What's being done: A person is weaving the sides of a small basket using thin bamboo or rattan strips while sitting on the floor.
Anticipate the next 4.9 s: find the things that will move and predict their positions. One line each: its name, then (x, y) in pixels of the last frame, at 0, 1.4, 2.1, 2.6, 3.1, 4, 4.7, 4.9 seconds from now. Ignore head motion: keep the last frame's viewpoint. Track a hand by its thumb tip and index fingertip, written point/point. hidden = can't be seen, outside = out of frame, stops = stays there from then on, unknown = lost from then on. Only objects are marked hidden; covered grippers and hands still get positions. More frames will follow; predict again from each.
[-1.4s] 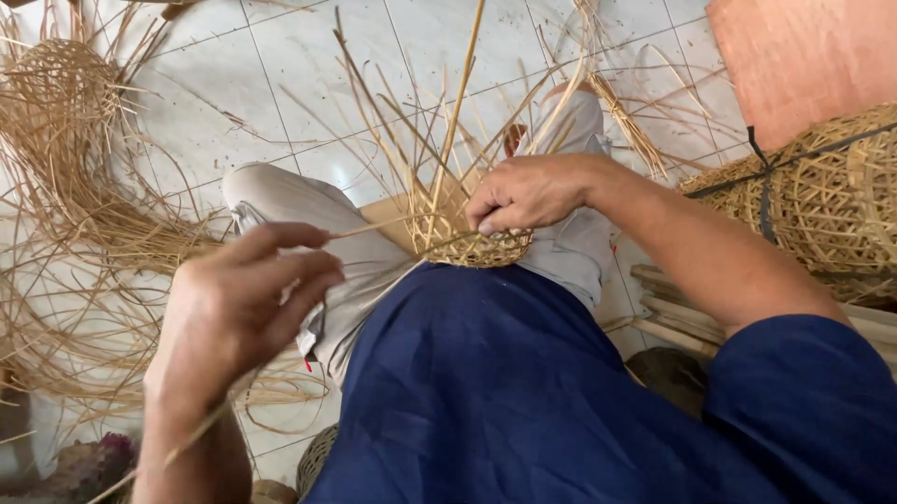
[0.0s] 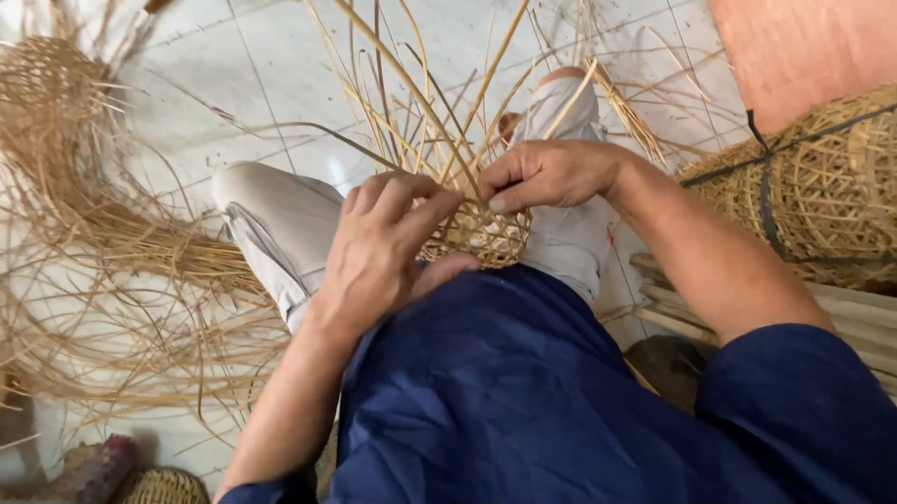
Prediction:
left hand: (472, 256)/(450, 204) (455, 233)/(450, 228) (458, 234)/(450, 232) (457, 233)/(452, 223) (468, 218)/(474, 207) (466, 212)/(463, 215) (455, 203)/(459, 196) (454, 201)/(459, 195)
right hand: (490, 212)/(506, 221) (480, 231)/(508, 234) (479, 231)/(489, 241) (480, 241)/(484, 234) (487, 222)/(488, 219) (453, 189)/(446, 183) (525, 162)/(526, 154) (545, 200)/(546, 192)

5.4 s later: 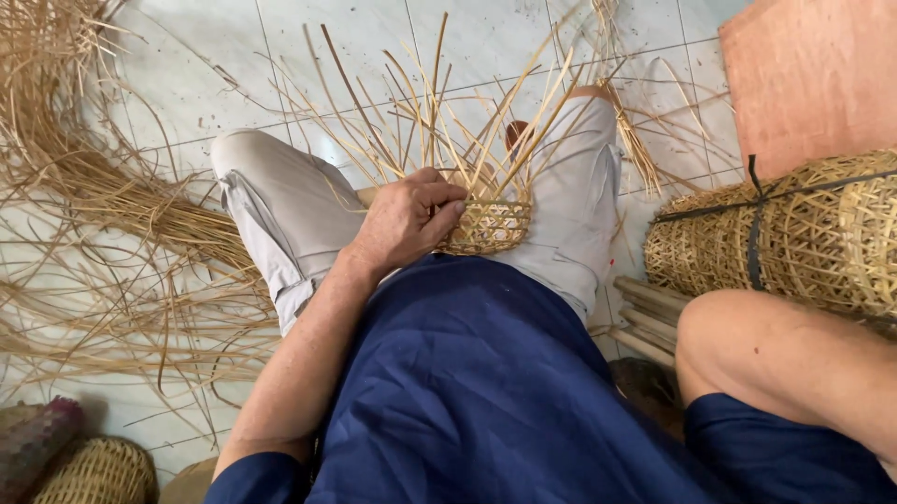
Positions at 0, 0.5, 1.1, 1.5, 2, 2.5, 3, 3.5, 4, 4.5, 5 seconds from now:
small unfinished woven basket: (479, 218) (484, 222) (483, 225) (481, 223) (482, 229) (481, 223) (485, 224) (480, 230) (479, 236) (482, 228) (478, 236)
left hand: (462, 204)/(469, 200) (466, 206)/(473, 202) (469, 215)/(473, 211) (463, 216)/(460, 202) (465, 220)/(461, 204) (464, 216)/(463, 201) (470, 216)/(470, 199) (432, 217)/(454, 198) (456, 226)/(449, 220) (428, 247)/(388, 237) (352, 171)/(319, 226)
right hand: (621, 283)/(631, 272) (621, 323)/(643, 308) (499, 181)/(478, 195) (492, 190)/(477, 204) (475, 216)/(493, 230) (478, 237)/(488, 226) (481, 216)/(497, 226) (480, 220)/(498, 231) (480, 233)/(484, 238) (483, 228)/(499, 238) (486, 239)/(490, 250)

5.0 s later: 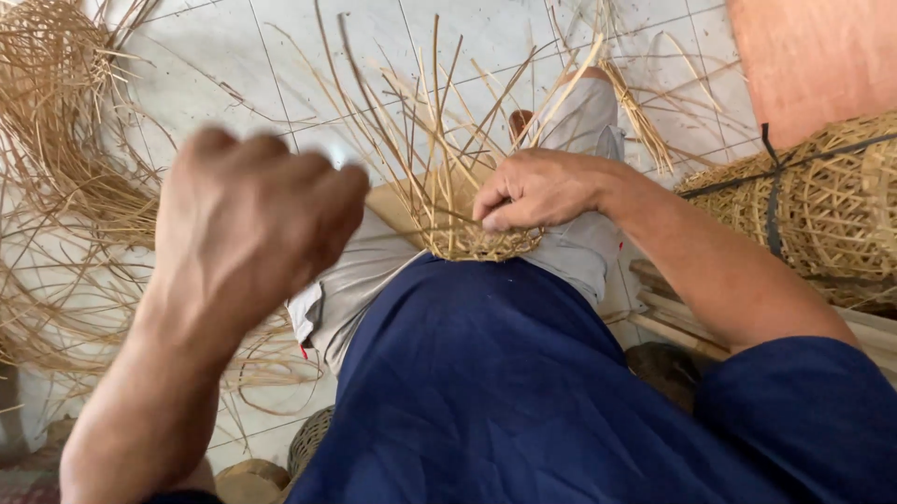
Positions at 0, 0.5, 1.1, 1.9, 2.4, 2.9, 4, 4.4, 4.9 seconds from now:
left hand: (341, 168)/(312, 224) (480, 211)/(482, 195) (472, 222)/(454, 180) (470, 220)/(460, 224) (485, 230)/(482, 208) (486, 229)/(484, 208) (494, 221)/(489, 201) (494, 221)/(483, 209) (497, 222)/(474, 214)
right hand: (486, 228)/(491, 239) (503, 218)/(511, 231) (496, 216)/(518, 225) (495, 220)/(518, 226) (502, 230)/(508, 227) (499, 224)/(502, 227) (483, 166)/(463, 157) (473, 172)/(466, 165) (461, 171)/(480, 179)

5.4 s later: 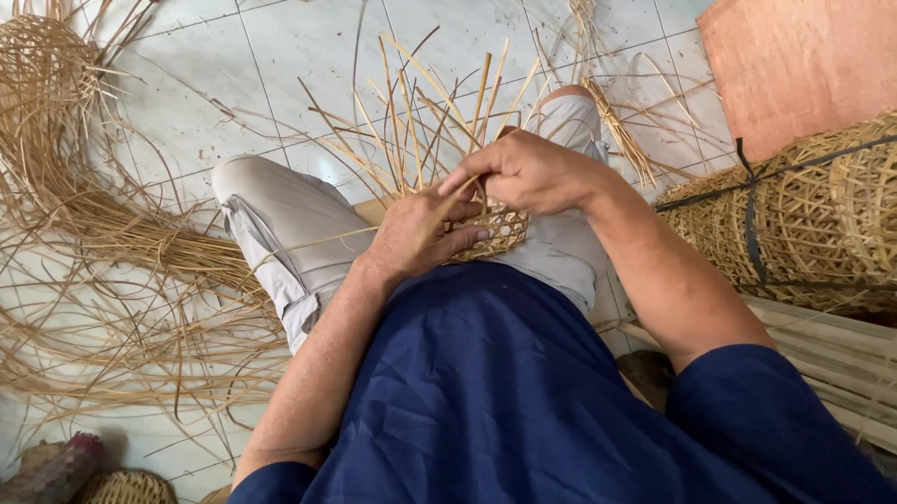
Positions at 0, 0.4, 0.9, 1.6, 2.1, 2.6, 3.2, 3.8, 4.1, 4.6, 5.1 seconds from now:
small unfinished woven basket: (476, 225) (476, 223) (477, 228) (474, 230) (471, 232) (469, 230) (487, 232) (491, 228) (487, 228) (488, 234) (491, 240)
left hand: (485, 234)/(474, 225) (484, 232)/(482, 208) (486, 236)/(483, 216) (484, 236)/(476, 210) (488, 246)/(461, 192) (486, 247)/(463, 194) (497, 233)/(483, 182) (493, 238)/(475, 183) (451, 244)/(443, 236) (468, 200)/(470, 206) (444, 192)/(445, 187)
right hand: (483, 181)/(444, 183) (470, 139)/(461, 122) (488, 190)/(478, 187) (487, 189)/(469, 198) (488, 219)/(503, 227) (486, 238)/(502, 230) (505, 216)/(516, 226) (490, 217)/(515, 223) (489, 223)/(511, 229) (488, 232)/(506, 238) (482, 238)/(501, 239)

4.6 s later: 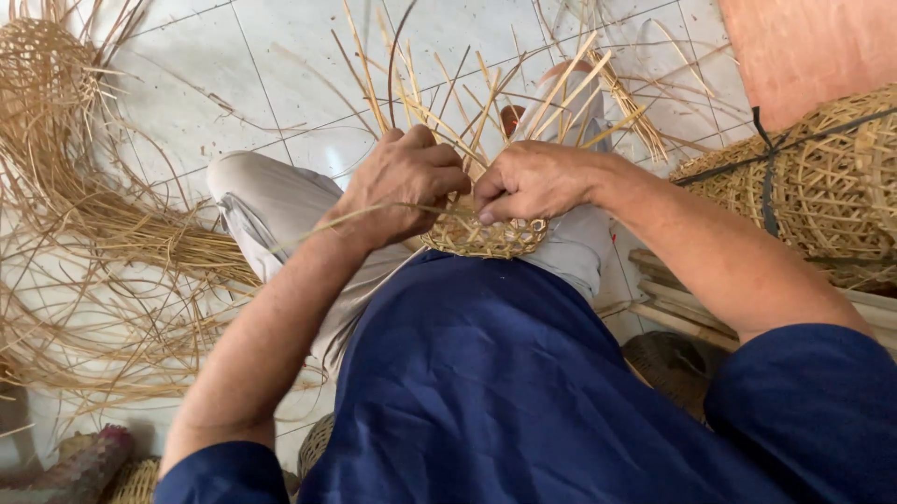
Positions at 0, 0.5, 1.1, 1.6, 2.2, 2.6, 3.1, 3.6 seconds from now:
small unfinished woven basket: (482, 223) (485, 228) (479, 226) (480, 230) (482, 227) (480, 235) (498, 232) (499, 231)
left hand: (460, 188)/(463, 194) (435, 180)/(436, 175) (424, 192)/(463, 191) (451, 220)/(450, 213) (388, 278)/(362, 295) (403, 166)/(381, 199) (490, 237)/(470, 200) (468, 225)/(485, 177)
right hand: (482, 220)/(501, 226) (475, 227)/(496, 227) (478, 231)/(510, 229) (479, 231)/(493, 236) (488, 229)/(506, 235) (489, 245)/(509, 253) (511, 231)/(524, 238) (499, 237)/(514, 240)

